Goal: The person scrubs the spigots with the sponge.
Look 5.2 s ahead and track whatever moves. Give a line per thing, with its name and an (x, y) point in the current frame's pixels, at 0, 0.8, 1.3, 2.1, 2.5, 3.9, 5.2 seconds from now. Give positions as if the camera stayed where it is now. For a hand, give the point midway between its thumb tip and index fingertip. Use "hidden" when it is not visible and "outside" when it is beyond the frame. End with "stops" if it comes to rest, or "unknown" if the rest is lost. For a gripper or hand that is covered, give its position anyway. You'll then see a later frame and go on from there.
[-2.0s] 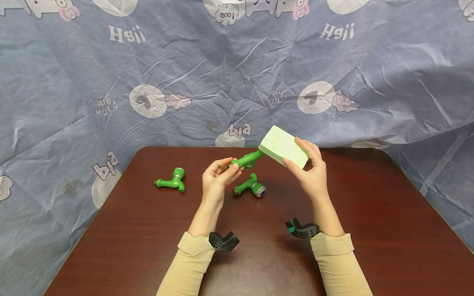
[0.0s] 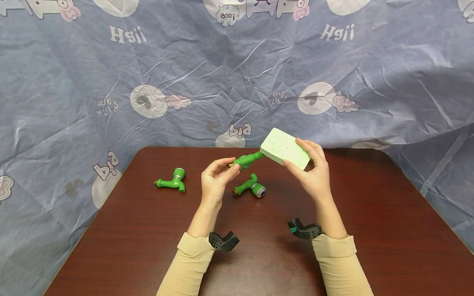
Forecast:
light green sponge: (285, 150) (270, 159) (267, 160) (269, 161) (282, 156) (282, 161) (277, 157)
green plastic spigot: (248, 160) (243, 164) (256, 174) (245, 164) (248, 161) (251, 163) (246, 160)
left hand: (242, 163) (245, 168) (244, 165) (237, 160) (233, 159) (239, 165) (236, 164)
right hand: (297, 152) (281, 160) (278, 162) (280, 164) (292, 159) (290, 160) (287, 160)

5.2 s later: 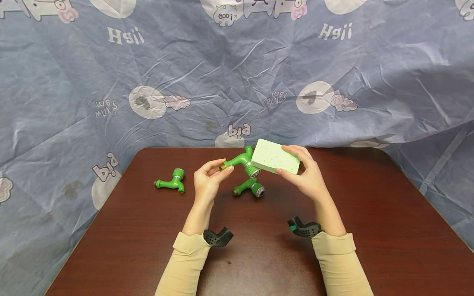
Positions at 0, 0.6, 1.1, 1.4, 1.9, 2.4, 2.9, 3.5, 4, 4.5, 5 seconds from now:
light green sponge: (276, 157) (279, 159) (271, 158) (281, 154) (275, 161) (270, 161) (278, 154) (286, 152) stops
green plastic spigot: (244, 160) (241, 159) (240, 160) (241, 162) (240, 163) (238, 163) (240, 162) (229, 158) (226, 162) (225, 171) (226, 175)
left hand: (234, 164) (232, 163) (232, 164) (231, 164) (231, 163) (232, 164) (231, 164) (222, 164) (220, 169) (220, 175) (221, 177)
right hand: (286, 159) (291, 161) (283, 162) (292, 158) (286, 163) (282, 163) (290, 158) (297, 155) stops

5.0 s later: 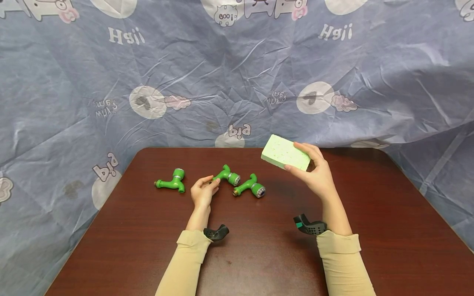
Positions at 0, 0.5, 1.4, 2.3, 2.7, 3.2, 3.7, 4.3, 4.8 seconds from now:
green plastic spigot: (174, 183) (174, 183) (174, 183) (174, 183) (174, 183) (174, 183) (184, 179) (188, 178) (189, 175)
left hand: (221, 178) (223, 178) (213, 175) (167, 172) (165, 173) (166, 176) (173, 178) (180, 183) (186, 183)

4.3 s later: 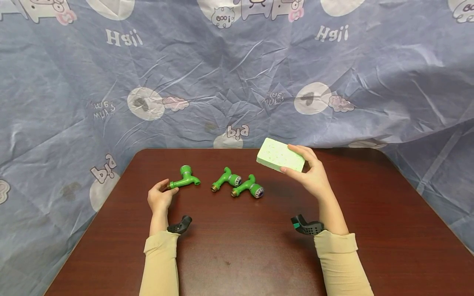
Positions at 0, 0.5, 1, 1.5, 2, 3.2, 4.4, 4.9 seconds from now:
light green sponge: (281, 155) (280, 156) (280, 157) (279, 157) (275, 158) (260, 164) (265, 161) (276, 153)
green plastic spigot: (186, 179) (187, 176) (187, 176) (194, 166) (213, 161) (238, 166) (250, 175) (258, 171)
left hand: (178, 184) (184, 184) (185, 183) (189, 174) (207, 168) (243, 175) (249, 179) (250, 181)

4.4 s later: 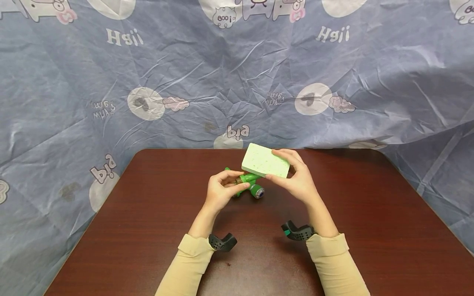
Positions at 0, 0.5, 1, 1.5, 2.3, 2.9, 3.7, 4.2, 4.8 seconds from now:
light green sponge: (266, 162) (277, 154) (277, 156) (283, 156) (278, 156) (271, 160) (279, 156) (287, 155) (280, 157)
green plastic spigot: (251, 176) (259, 172) (255, 170) (253, 166) (251, 166) (246, 168) (250, 165) (249, 162) (252, 165)
left hand: (250, 180) (251, 181) (247, 178) (244, 176) (244, 176) (245, 175) (243, 175) (239, 172) (240, 171)
right hand: (275, 164) (287, 157) (288, 159) (293, 158) (289, 159) (281, 164) (289, 159) (296, 156) (291, 159)

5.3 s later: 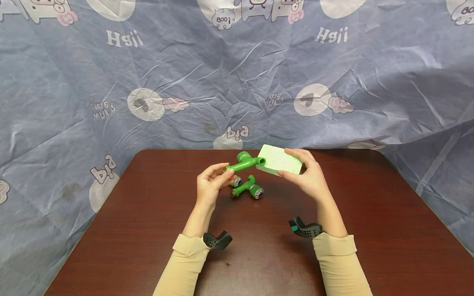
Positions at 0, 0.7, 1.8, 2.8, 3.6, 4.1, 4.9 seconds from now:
light green sponge: (279, 160) (279, 162) (279, 154) (278, 154) (264, 167) (267, 170) (283, 162)
green plastic spigot: (247, 162) (247, 165) (248, 166) (247, 164) (237, 168) (239, 170) (239, 158)
right hand: (288, 161) (286, 162) (290, 156) (289, 156) (274, 168) (276, 172) (292, 164)

